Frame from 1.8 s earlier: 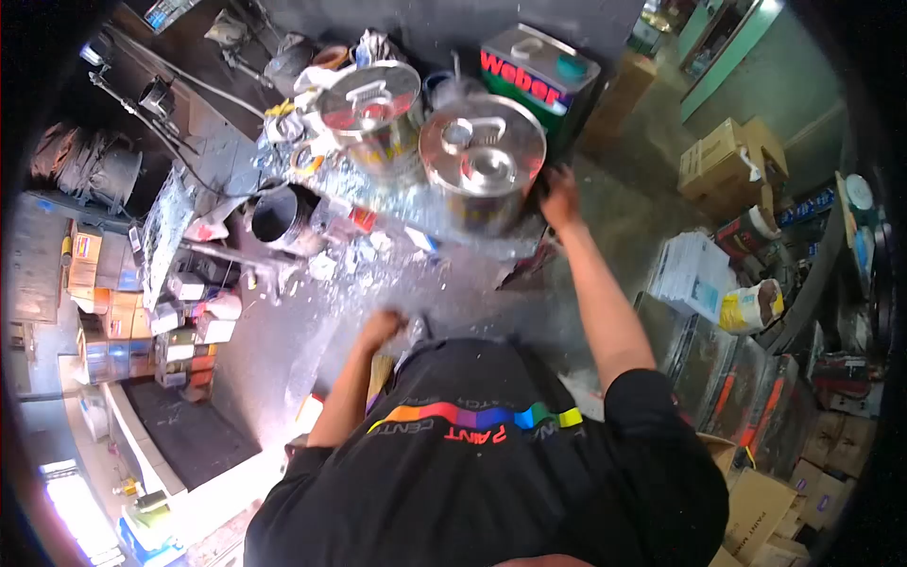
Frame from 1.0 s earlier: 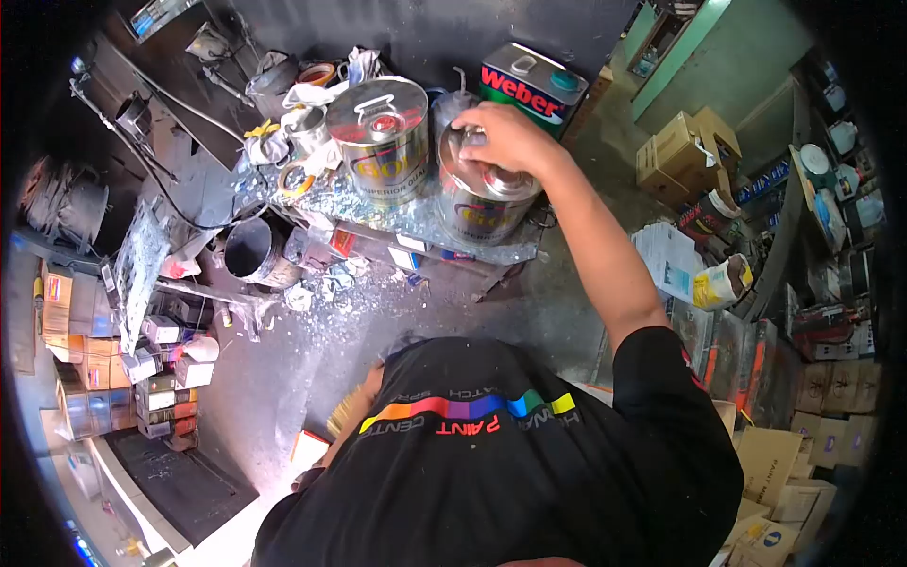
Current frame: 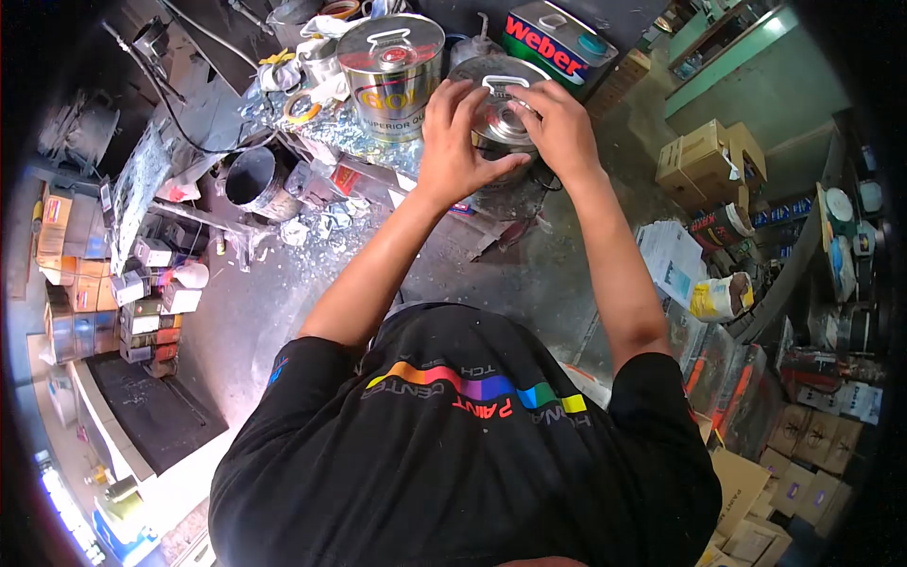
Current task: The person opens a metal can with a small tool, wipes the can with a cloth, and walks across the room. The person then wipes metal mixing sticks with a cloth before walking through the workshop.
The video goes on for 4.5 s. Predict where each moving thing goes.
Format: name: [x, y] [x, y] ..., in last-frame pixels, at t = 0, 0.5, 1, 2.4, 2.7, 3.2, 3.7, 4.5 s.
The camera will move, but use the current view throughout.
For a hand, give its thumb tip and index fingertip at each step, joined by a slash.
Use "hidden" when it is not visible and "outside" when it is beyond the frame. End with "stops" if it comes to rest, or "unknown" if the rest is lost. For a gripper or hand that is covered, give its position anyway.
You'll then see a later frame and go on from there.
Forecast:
round metal gallon can: [499, 116] [493, 112] [500, 115] [165, 343] [149, 344] [109, 382] [124, 451] [133, 452]
left hand: [520, 157]/[484, 92] [522, 149]/[512, 113] [518, 152]/[509, 115] [212, 408]/[223, 397] [177, 437]/[185, 429] [189, 428]/[201, 424] [157, 484]/[163, 478] [122, 481]/[125, 472]
right hand: [514, 112]/[510, 97] [505, 149]/[529, 105] [501, 138]/[520, 113] [136, 341]/[132, 335] [117, 308]/[123, 326] [85, 366]/[90, 374] [107, 448]/[103, 455] [97, 447]/[103, 462]

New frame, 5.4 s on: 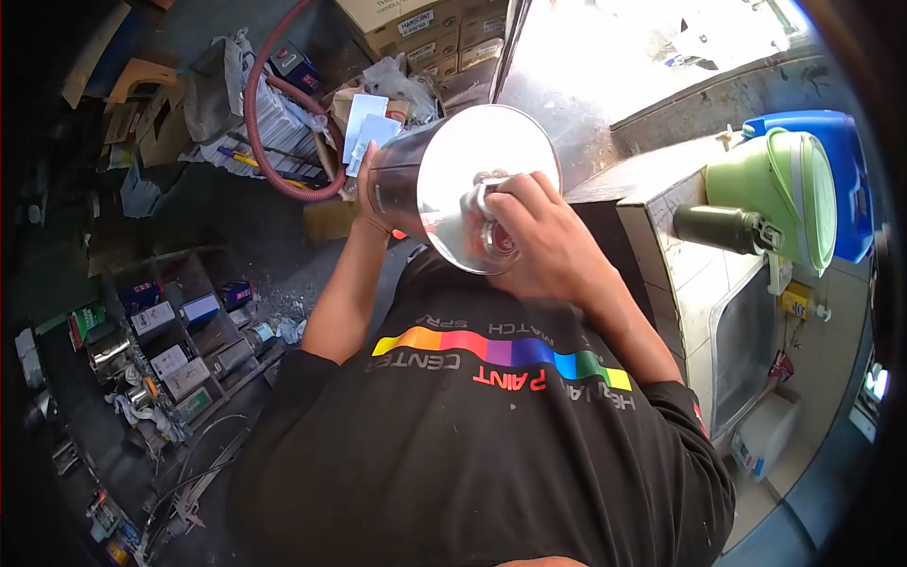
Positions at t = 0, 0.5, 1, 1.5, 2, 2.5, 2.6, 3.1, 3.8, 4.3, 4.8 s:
round metal gallon can: [465, 187] [378, 164] [346, 158] [374, 27] [371, 47] [380, 50] [375, 51] [373, 73] outside outside outside
left hand: [372, 144]/[423, 136] [352, 160]/[384, 128] [312, 144]/[342, 112] [389, 44]/[342, 15] [378, 76]/[290, 66] [397, 98]/[319, 76] [392, 97]/[337, 83] [335, 115]/[304, 125] [402, 235]/[386, 237] [396, 264]/[403, 267] [400, 252]/[404, 259]
right hand: [502, 261]/[490, 209] [387, 239]/[342, 169] [384, 208]/[319, 163] outside [451, 18]/[413, 21] [448, 39]/[414, 47] [452, 40]/[418, 45] [453, 33]/[416, 48] [409, 20]/outside outside outside

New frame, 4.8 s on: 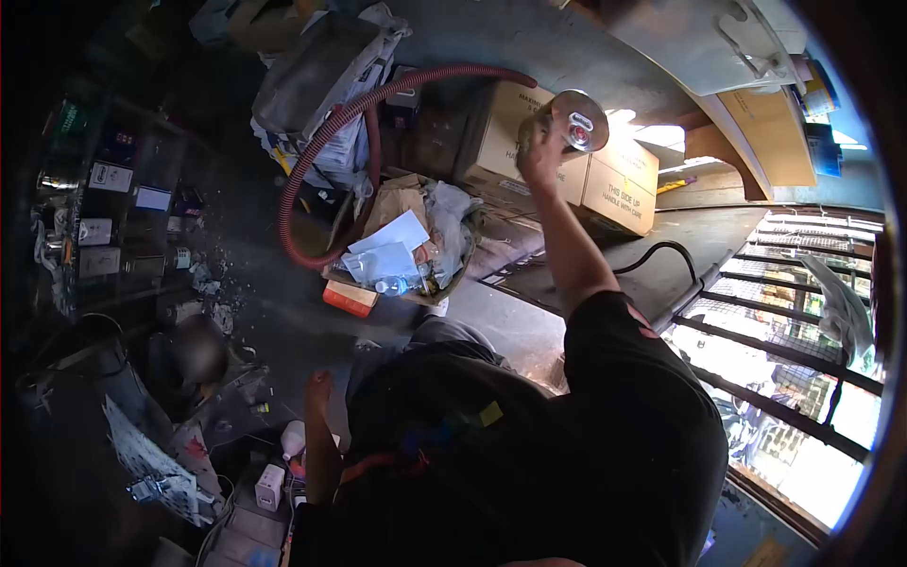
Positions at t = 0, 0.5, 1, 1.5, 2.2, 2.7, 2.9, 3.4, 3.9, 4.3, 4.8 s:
round metal gallon can: [570, 128] [546, 133] [546, 133] [546, 133] hidden hidden hidden hidden hidden hidden hidden
round metal gallon can: hidden [58, 176] [58, 176] [57, 179] [68, 187] [68, 184] [73, 178] [77, 170] [77, 167] [72, 173] [71, 175]
small black-handled screwdriver: hidden hidden hidden hidden hidden [85, 109] hidden hidden hidden [60, 133] hidden
left hand: [329, 372]/[328, 373] [271, 358]/[274, 362] [123, 260]/[127, 255] unknown
right hand: [526, 146]/[534, 116] [297, 326]/[289, 312] [208, 247]/[208, 237] [104, 137]/[106, 131] [92, 103]/[89, 104] [89, 99]/[85, 102] unknown

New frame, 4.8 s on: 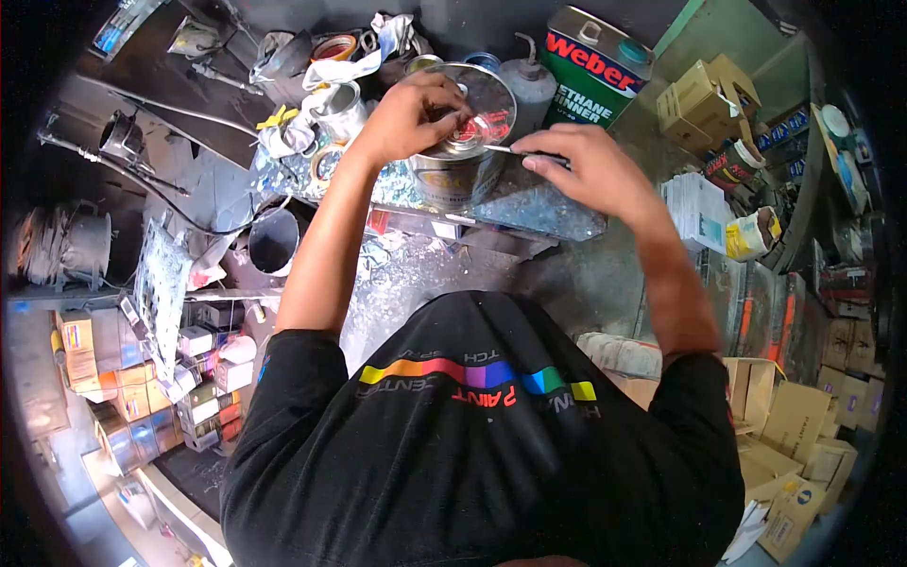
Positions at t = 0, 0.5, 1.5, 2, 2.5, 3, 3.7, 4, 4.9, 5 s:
small black-handled screwdriver: [524, 152] [507, 140] [521, 153] [486, 143] [517, 149] [481, 129] [496, 132] [500, 126] [458, 108] [541, 46]
small round red and silver cap: [462, 132] [461, 129] [462, 126] [462, 120] [444, 115] hidden hidden hidden hidden hidden
left hand: [457, 119]/[464, 111] [455, 116]/[460, 109] [456, 118]/[462, 112] [457, 112]/[464, 110] [439, 116]/[443, 104] [442, 136]/[435, 126] [441, 137]/[450, 121] [449, 123]/[449, 114] [413, 357]/[416, 358] [410, 360]/[418, 358]
right hand: [534, 166]/[521, 145] [523, 143]/[500, 136] [521, 163]/[512, 143] [501, 166]/[496, 148] [518, 161]/[511, 143] [500, 127]/[499, 123] [502, 136]/[498, 127] [493, 131]/[491, 121] [460, 121]/[460, 96] [512, 76]/[526, 60]

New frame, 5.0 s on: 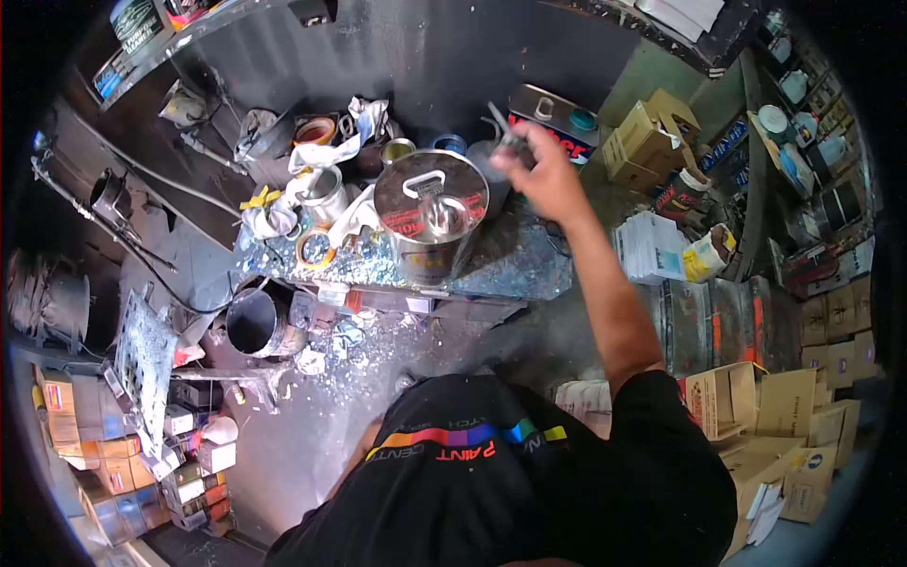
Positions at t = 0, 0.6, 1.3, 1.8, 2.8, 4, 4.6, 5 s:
small black-handled screwdriver: [510, 136] [399, 181] [398, 164] [409, 107] [492, 112] [507, 225] [483, 189] [496, 185]
small round red and silver cap: hidden hidden [409, 194] [390, 166] [421, 152] [452, 220] hidden hidden
red printed seal sticker: [407, 223] [407, 223] [407, 223] hidden hidden hidden [468, 208] [477, 198]
left hand: [404, 429]/[412, 427] [401, 395]/[406, 391] [396, 240]/[367, 209] [369, 184]/[371, 158] [396, 143]/[408, 130] [448, 220]/[451, 202] [432, 214]/[427, 202] [425, 204]/[414, 205]
right hand: [488, 166]/[498, 149] [414, 217]/[410, 179] [407, 203]/[406, 159] [395, 170]/[410, 114] [437, 156]/[469, 116] [511, 235]/[498, 215] [466, 219]/[484, 194] [480, 198]/[478, 196]

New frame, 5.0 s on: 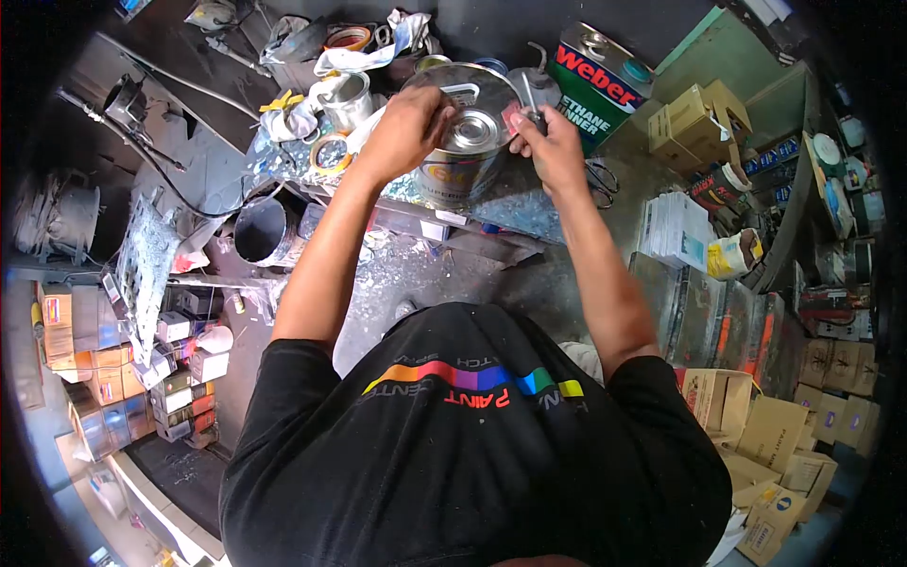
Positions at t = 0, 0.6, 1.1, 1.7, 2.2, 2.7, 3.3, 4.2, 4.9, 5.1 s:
round metal gallon can: [461, 133] [457, 126] [457, 126] [457, 126] [457, 126] [461, 120] [461, 120] [446, 123] [446, 111] [444, 110]
small black-handled screwdriver: [534, 108] [596, 145] [466, 177] [513, 143] [511, 131] [500, 139] [502, 137] [482, 131] [460, 127] [459, 126]
red printed seal sticker: [512, 118] [568, 127] hidden hidden hidden hidden hidden hidden hidden hidden
left hand: [453, 111]/[440, 111] [320, 93]/[329, 92] [426, 185]/[433, 192] [384, 144]/[389, 130] [384, 131]/[368, 121] [507, 149]/[461, 111] [503, 149]/[463, 106] [446, 152]/[430, 96] [458, 134]/[412, 111] [456, 133]/[410, 112]
right hand: [514, 118]/[513, 116] [579, 133]/[575, 126] [437, 212]/[453, 185] [517, 151]/[510, 134] [518, 131]/[508, 131] [520, 141]/[509, 137] [520, 139]/[507, 133] [488, 139]/[472, 130] [477, 126]/[467, 126] [475, 123]/[466, 125]

